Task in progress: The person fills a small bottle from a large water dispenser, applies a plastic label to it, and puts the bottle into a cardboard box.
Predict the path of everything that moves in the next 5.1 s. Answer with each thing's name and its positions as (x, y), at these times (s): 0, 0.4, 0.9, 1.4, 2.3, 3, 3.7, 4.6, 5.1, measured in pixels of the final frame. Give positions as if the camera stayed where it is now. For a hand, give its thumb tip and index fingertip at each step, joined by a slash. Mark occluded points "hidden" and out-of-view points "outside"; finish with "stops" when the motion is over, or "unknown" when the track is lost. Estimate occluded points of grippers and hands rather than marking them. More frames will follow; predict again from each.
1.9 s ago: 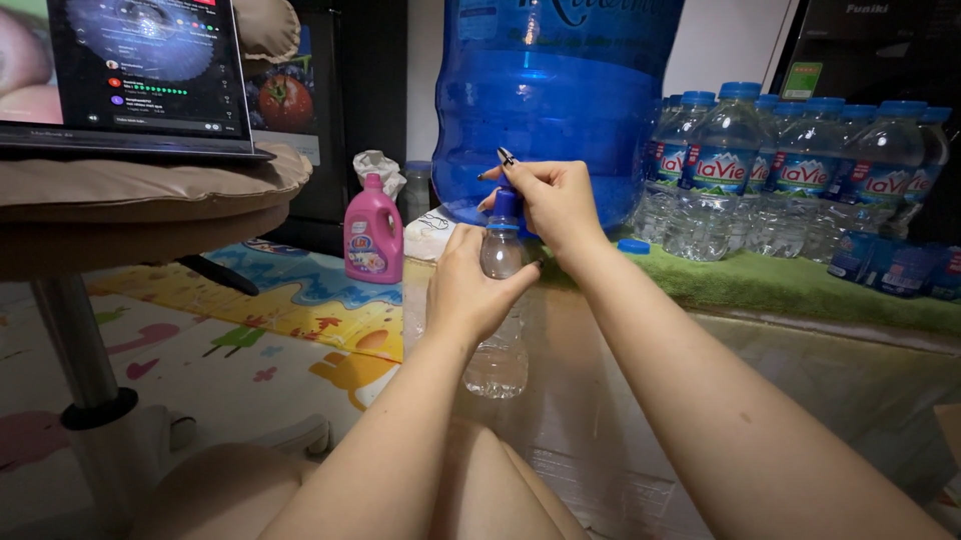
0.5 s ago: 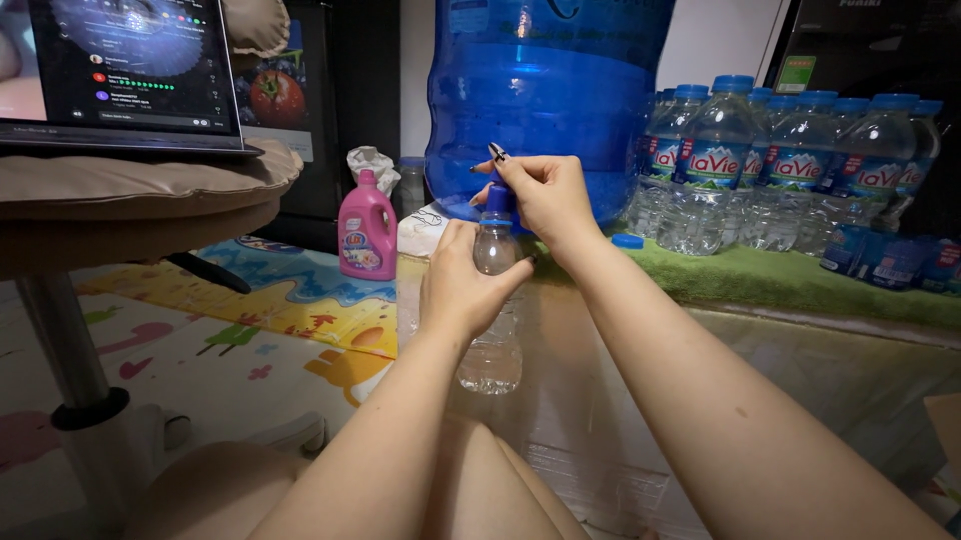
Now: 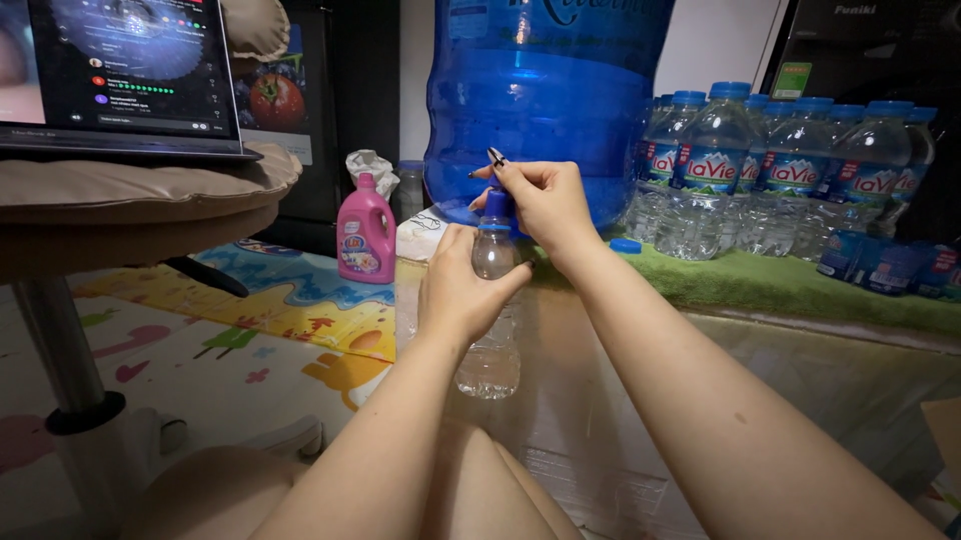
small clear plastic bottle: (491, 312) (490, 312) (491, 311) (491, 311) (491, 311) (487, 314) (487, 315) (521, 324) (597, 283)
blue bottle cap: (625, 246) (625, 246) (625, 246) (625, 246) (625, 246) (625, 246) (625, 246) (608, 233) (630, 144)
left hand: (538, 268)/(494, 246) (538, 267)/(494, 247) (538, 267)/(492, 247) (536, 266)/(492, 244) (537, 267)/(491, 244) (538, 270)/(491, 246) (536, 272)/(491, 241) (573, 297)/(512, 252) (661, 242)/(606, 172)
right hand: (496, 162)/(477, 167) (496, 162)/(477, 167) (494, 160)/(475, 168) (494, 159)/(475, 168) (492, 160)/(474, 170) (490, 165)/(472, 170) (489, 167)/(476, 167) (611, 244)/(611, 223) (648, 151)/(618, 132)

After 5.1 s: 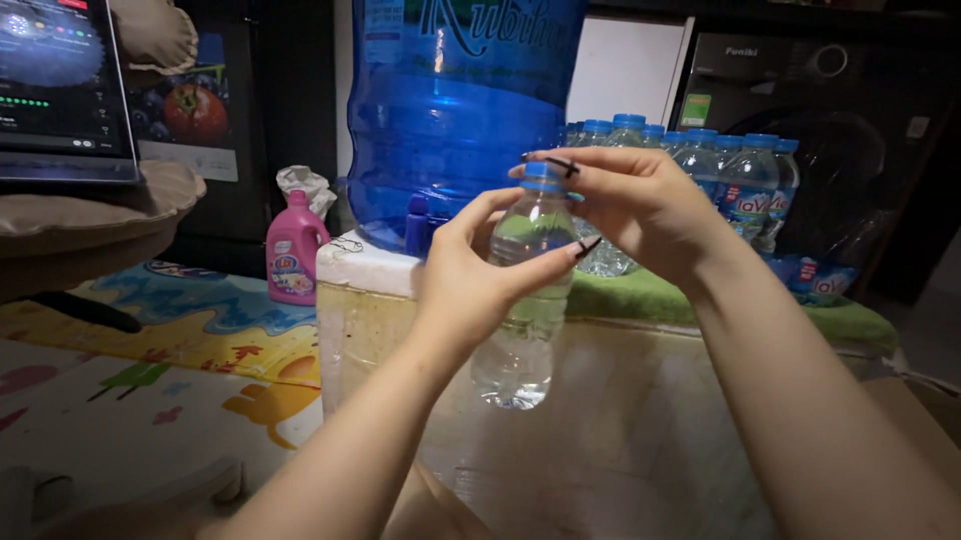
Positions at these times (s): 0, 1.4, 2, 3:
small clear plastic bottle: (526, 293) (546, 228) (525, 197) (542, 202)
blue bottle cap: (545, 170) (562, 115) (538, 109) (552, 121)
left hand: (577, 254)/(531, 192) (609, 200)/(545, 150) (539, 167)/(519, 131) (589, 161)/(525, 149)
right hand: (564, 175)/(539, 158) (559, 116)/(569, 105) (538, 114)/(542, 99) (641, 104)/(627, 107)

